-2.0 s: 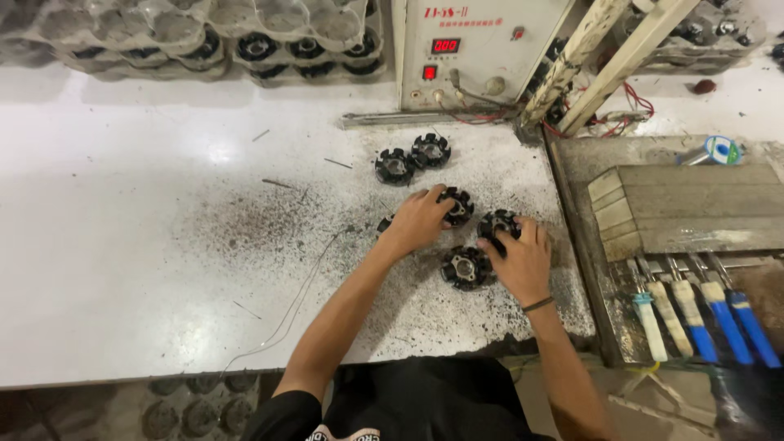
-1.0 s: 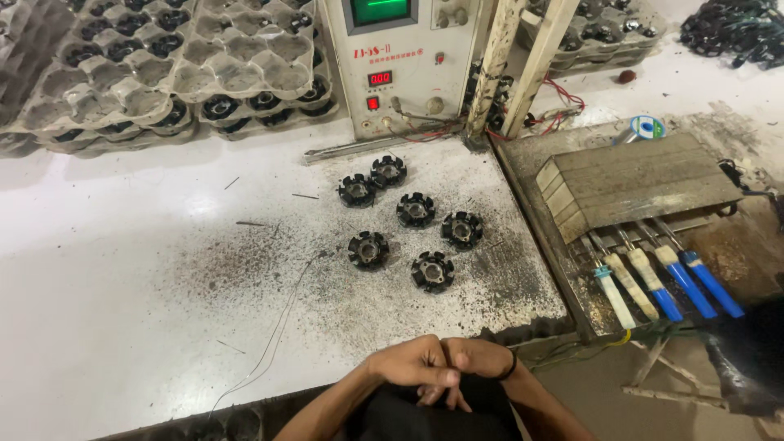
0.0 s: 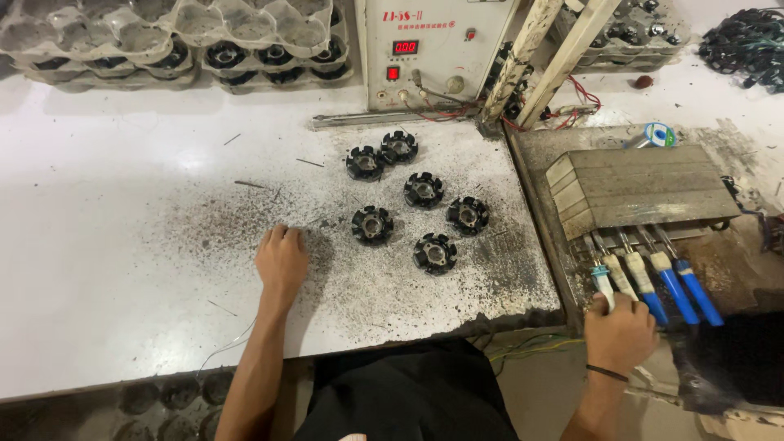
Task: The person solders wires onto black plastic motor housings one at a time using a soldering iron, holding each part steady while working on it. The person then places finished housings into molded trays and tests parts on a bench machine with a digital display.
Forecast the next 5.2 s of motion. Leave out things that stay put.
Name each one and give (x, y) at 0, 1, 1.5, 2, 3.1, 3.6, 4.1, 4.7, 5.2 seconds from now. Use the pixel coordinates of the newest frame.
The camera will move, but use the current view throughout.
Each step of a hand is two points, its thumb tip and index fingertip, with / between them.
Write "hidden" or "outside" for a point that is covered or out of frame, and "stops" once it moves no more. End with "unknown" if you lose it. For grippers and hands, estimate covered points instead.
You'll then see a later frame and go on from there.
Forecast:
white-handled soldering iron with teal collar: (601, 279) (556, 296) (505, 285) (436, 256) (500, 276) (504, 279) (495, 277) stops
thin solder wire: (249, 328) (257, 329) (330, 362) (399, 352) hidden hidden hidden hidden hidden
left hand: (299, 232)/(299, 231) (316, 215)/(316, 212) (446, 274)/(450, 273) (440, 257)/(449, 259) (424, 265)/(425, 252) stops
right hand: (604, 297)/(619, 299) (562, 307)/(576, 302) (505, 291)/(520, 285) (427, 328)/(432, 310) (495, 288)/(502, 262) (501, 289)/(503, 264) stops

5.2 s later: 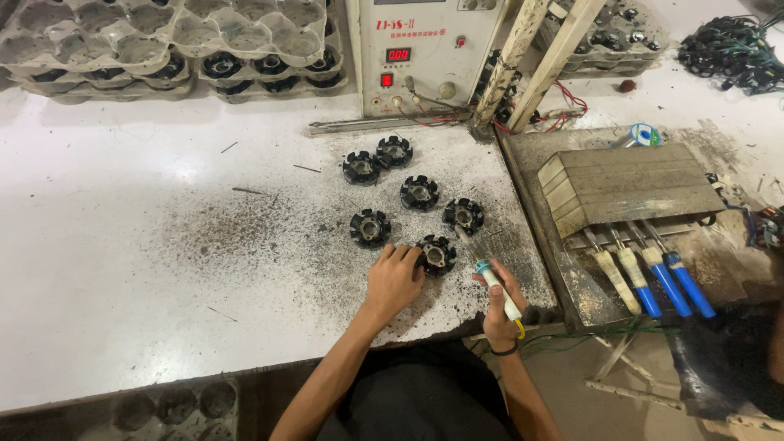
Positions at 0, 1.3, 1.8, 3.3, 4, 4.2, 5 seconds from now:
left hand: (418, 267)/(417, 251) (414, 267)/(415, 250) (419, 271)/(417, 254) (420, 271)/(420, 252) (416, 275)/(419, 252) (417, 279)/(418, 253) (427, 281)/(419, 254)

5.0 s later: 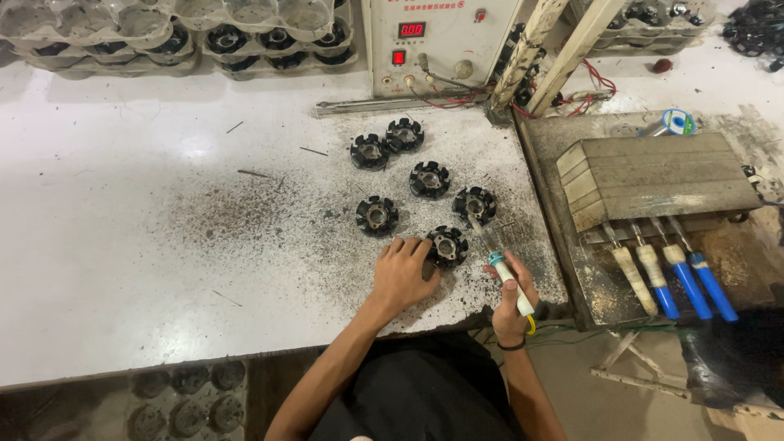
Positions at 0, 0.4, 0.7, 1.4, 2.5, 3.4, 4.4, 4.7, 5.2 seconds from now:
white-handled soldering iron with teal collar: (499, 263) (499, 265) (499, 264) (500, 266) (502, 266) (502, 269) (498, 302) (501, 303) (495, 294)
thin solder wire: hidden hidden hidden hidden hidden (421, 261) (359, 317) stops
left hand: (434, 269)/(428, 242) (432, 270)/(428, 242) (436, 272)/(427, 242) (434, 272)/(430, 249) (427, 275)/(437, 263) (433, 258)/(427, 260) stops
right hand: (511, 280)/(509, 252) (512, 281)/(510, 253) (512, 283)/(510, 254) (512, 283)/(509, 256) (516, 284)/(512, 256) (522, 292)/(514, 260) (499, 300)/(497, 289) (503, 298)/(501, 289) (495, 288)/(496, 281)

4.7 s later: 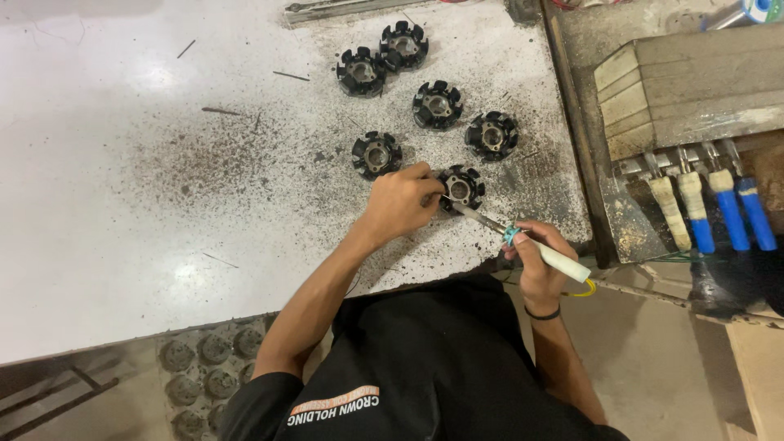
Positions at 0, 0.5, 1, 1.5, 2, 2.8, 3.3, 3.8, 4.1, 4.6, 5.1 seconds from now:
white-handled soldering iron with teal collar: (518, 239) (513, 230) (506, 225) (549, 188) (556, 184) (546, 171) (538, 168) (525, 238) (525, 240) (512, 134) (519, 135)
thin solder wire: (364, 267) (364, 263) (388, 264) (382, 235) (380, 243) (380, 252) (374, 256) (386, 273) (375, 260) (358, 241) (374, 252)
left hand: (435, 197)/(441, 192) (432, 195)/(440, 191) (441, 197)/(442, 194) (452, 116)/(461, 113) (463, 152)/(467, 149) (471, 152)/(473, 148) (470, 155)/(475, 148) (423, 195)/(435, 188) (437, 206)/(440, 204) (408, 108)/(419, 100) (424, 130)/(427, 129)
right hand: (521, 234)/(518, 223) (513, 224)/(514, 216) (500, 212)/(507, 209) (556, 181)/(553, 175) (561, 177)/(558, 173) (544, 162)/(546, 159) (534, 159)/(539, 155) (530, 232)/(525, 223) (527, 235)/(525, 227) (516, 128)/(513, 122) (518, 130)/(515, 122)

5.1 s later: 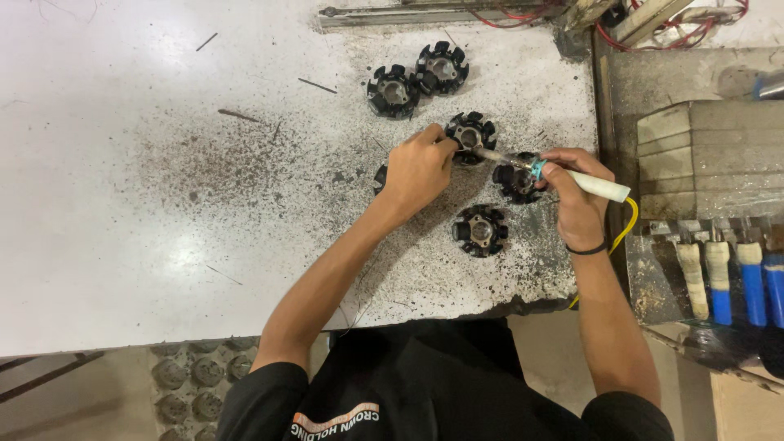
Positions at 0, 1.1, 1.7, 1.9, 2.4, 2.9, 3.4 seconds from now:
white-handled soldering iron with teal collar: (548, 173) (542, 194) (481, 236) (481, 237) (468, 233) (497, 205) (489, 125)
thin solder wire: (382, 272) (326, 285) (337, 297) (338, 304) (340, 307) (337, 296) (334, 286)
left hand: (449, 153)/(452, 151) (377, 175)/(383, 168) (374, 204)/(386, 196) (378, 207)/(388, 201) (385, 211)/(395, 202) (379, 193)/(385, 186) (384, 123)/(388, 112)
right hand: (548, 167)/(545, 158) (548, 190)/(542, 178) (484, 235)/(481, 221) (484, 235)/(482, 221) (466, 224)/(470, 217) (501, 193)/(495, 184) (490, 125)/(487, 110)

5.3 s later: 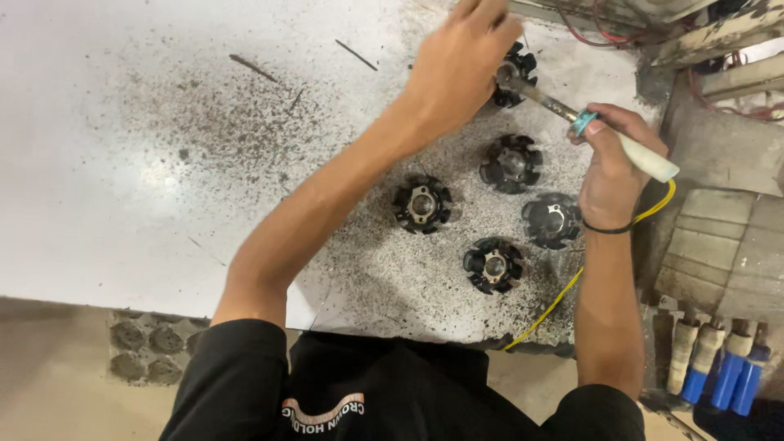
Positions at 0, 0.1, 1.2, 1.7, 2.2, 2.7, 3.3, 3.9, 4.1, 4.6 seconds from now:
white-handled soldering iron with teal collar: (592, 127) (591, 129) (603, 101) (569, 141) (523, 138) (519, 134) (522, 135) (516, 137) (517, 133) (516, 144)
thin solder wire: (368, 214) (367, 222) (363, 253) (317, 265) (322, 261) (325, 259) (329, 254) (324, 250) (324, 258) hidden
left hand: (488, 59)/(504, 44) (486, 69)/(501, 55) (477, 96)/(498, 80) (415, 104)/(417, 83) (418, 89)/(428, 86) (421, 87)/(432, 85) (423, 94)/(432, 87) (425, 93)/(431, 87) (426, 86)/(431, 79) (396, 179)/(406, 171)
right hand: (598, 127)/(597, 110) (595, 129)/(594, 112) (598, 95)/(592, 82) (575, 135)/(573, 118) (524, 135)/(527, 119) (518, 134)/(520, 118) (518, 140)/(521, 122) (514, 143)/(520, 122) (519, 138)/(524, 119) (520, 151)/(525, 131)

